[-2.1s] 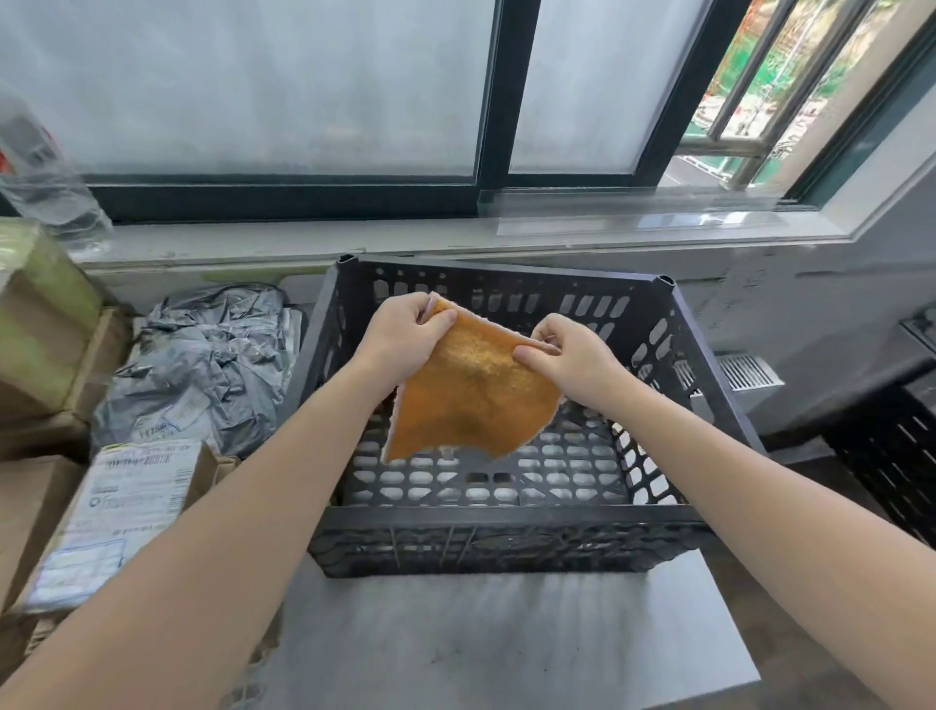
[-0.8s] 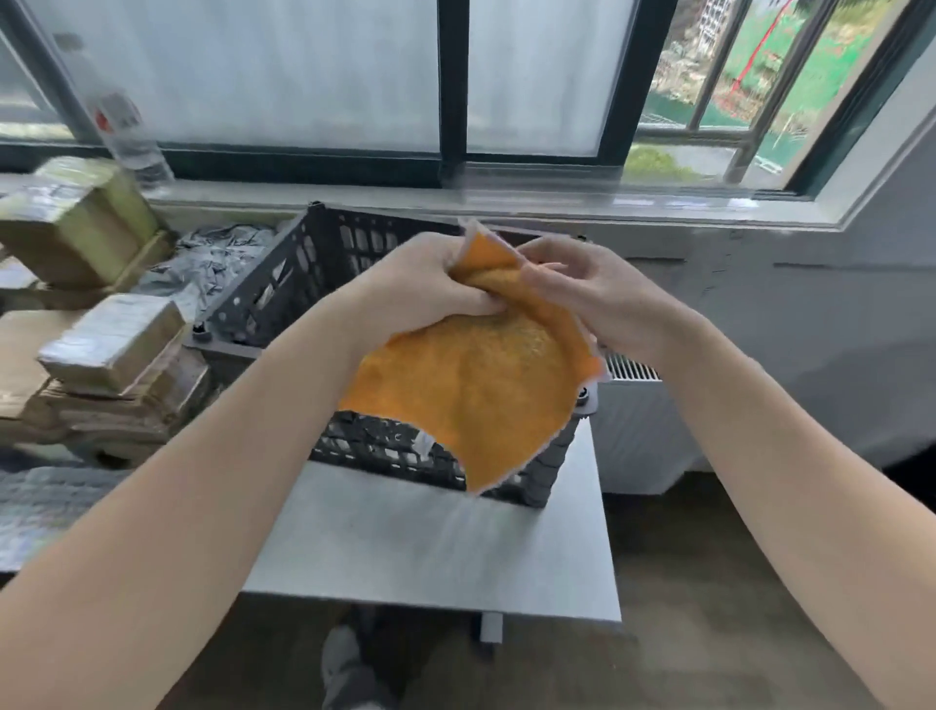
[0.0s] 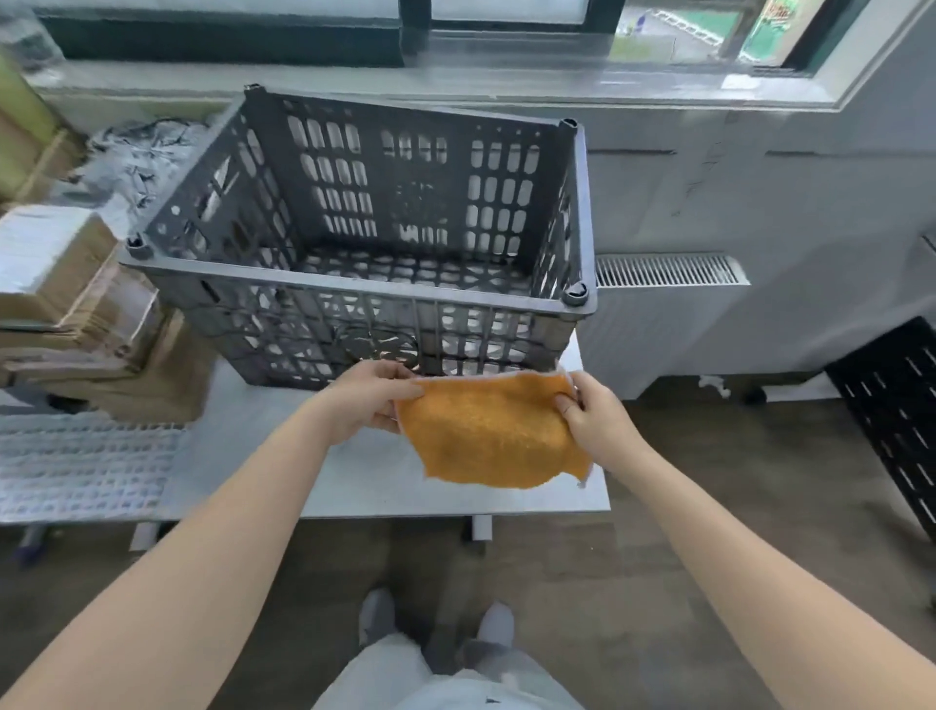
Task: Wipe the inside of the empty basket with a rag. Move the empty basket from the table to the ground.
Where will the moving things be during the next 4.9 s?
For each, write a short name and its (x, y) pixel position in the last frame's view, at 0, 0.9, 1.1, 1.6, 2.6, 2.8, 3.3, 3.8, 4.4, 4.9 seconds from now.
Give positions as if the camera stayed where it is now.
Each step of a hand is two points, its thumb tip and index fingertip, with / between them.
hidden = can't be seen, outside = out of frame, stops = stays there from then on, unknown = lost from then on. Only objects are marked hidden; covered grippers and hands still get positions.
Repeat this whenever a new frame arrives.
orange rag: (491, 430) (509, 459) (513, 452) (519, 461) (528, 463) stops
left hand: (423, 394)/(420, 393) (462, 454)/(477, 408) (469, 453)/(484, 408) (489, 468)/(482, 424) (548, 352)/(512, 294) (553, 294)/(517, 237) (434, 186)/(398, 143) (301, 162)/(241, 132) (259, 193)/(207, 157) (248, 192)/(209, 165)
right hand: (555, 393)/(557, 403) (540, 441)/(520, 405) (539, 433)/(520, 394) (552, 446)/(543, 414) (595, 298)/(589, 292) (610, 258)/(595, 260) (562, 147)/(575, 150) (489, 148)/(541, 137) (520, 195)/(576, 177) (546, 201)/(580, 181)

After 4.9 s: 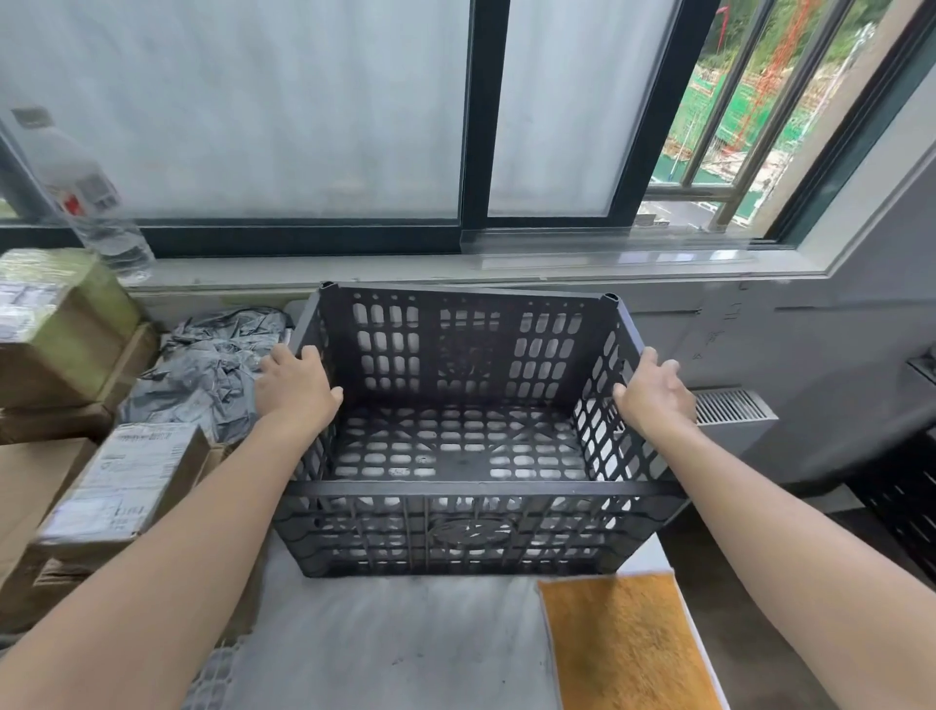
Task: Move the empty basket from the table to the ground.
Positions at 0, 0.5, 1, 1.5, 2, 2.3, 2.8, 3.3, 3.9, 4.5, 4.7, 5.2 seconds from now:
dark gray plastic basket: (471, 436) (470, 436) (469, 439) (475, 445) (527, 428) (622, 453) (916, 558) outside outside (835, 555) (799, 557) (717, 566)
left hand: (340, 386)/(303, 362) (336, 397)/(305, 365) (304, 416)/(294, 384) (285, 410)/(288, 384) (313, 389)/(317, 363) (391, 408)/(391, 380) (662, 491)/(651, 453) (786, 451)/(780, 423) (846, 521)/(836, 495) (788, 573)/(736, 557) (770, 564)/(705, 553) (689, 567)/(633, 565)
right hand: (624, 383)/(651, 362) (624, 402)/(643, 371) (659, 415)/(664, 367) (665, 404)/(667, 384) (749, 395)/(751, 376) (850, 419)/(849, 397) outside outside outside outside (904, 545)/(923, 522) (796, 551)/(812, 534)

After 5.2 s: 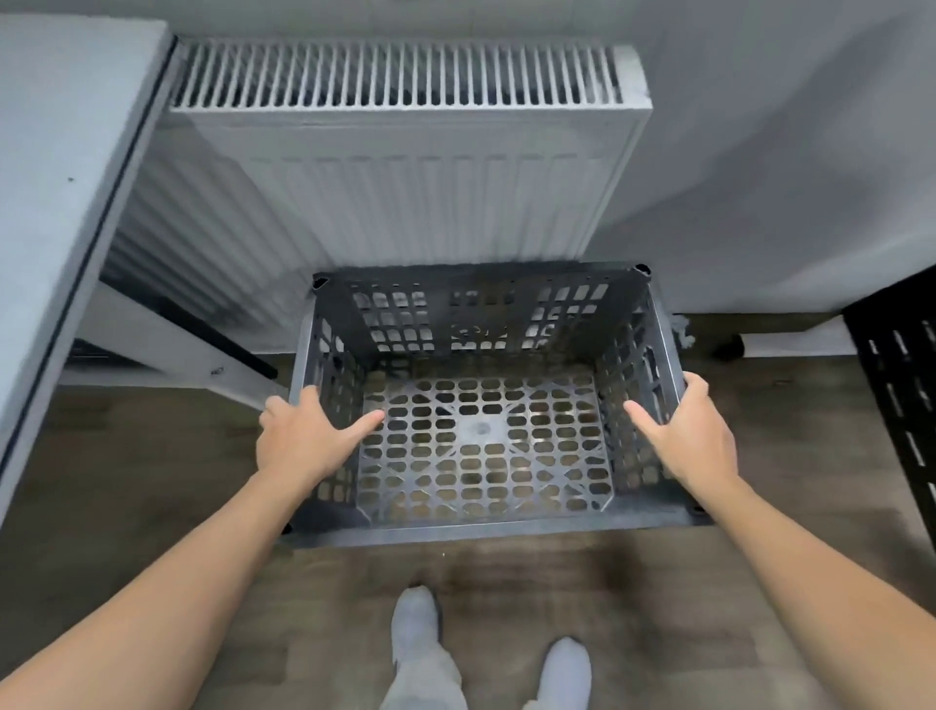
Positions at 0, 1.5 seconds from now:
dark gray plastic basket: (486, 410) (430, 438)
left hand: (384, 407)/(310, 393) (355, 441)/(307, 422)
right hand: (625, 402)/(677, 378) (536, 433)/(570, 419)

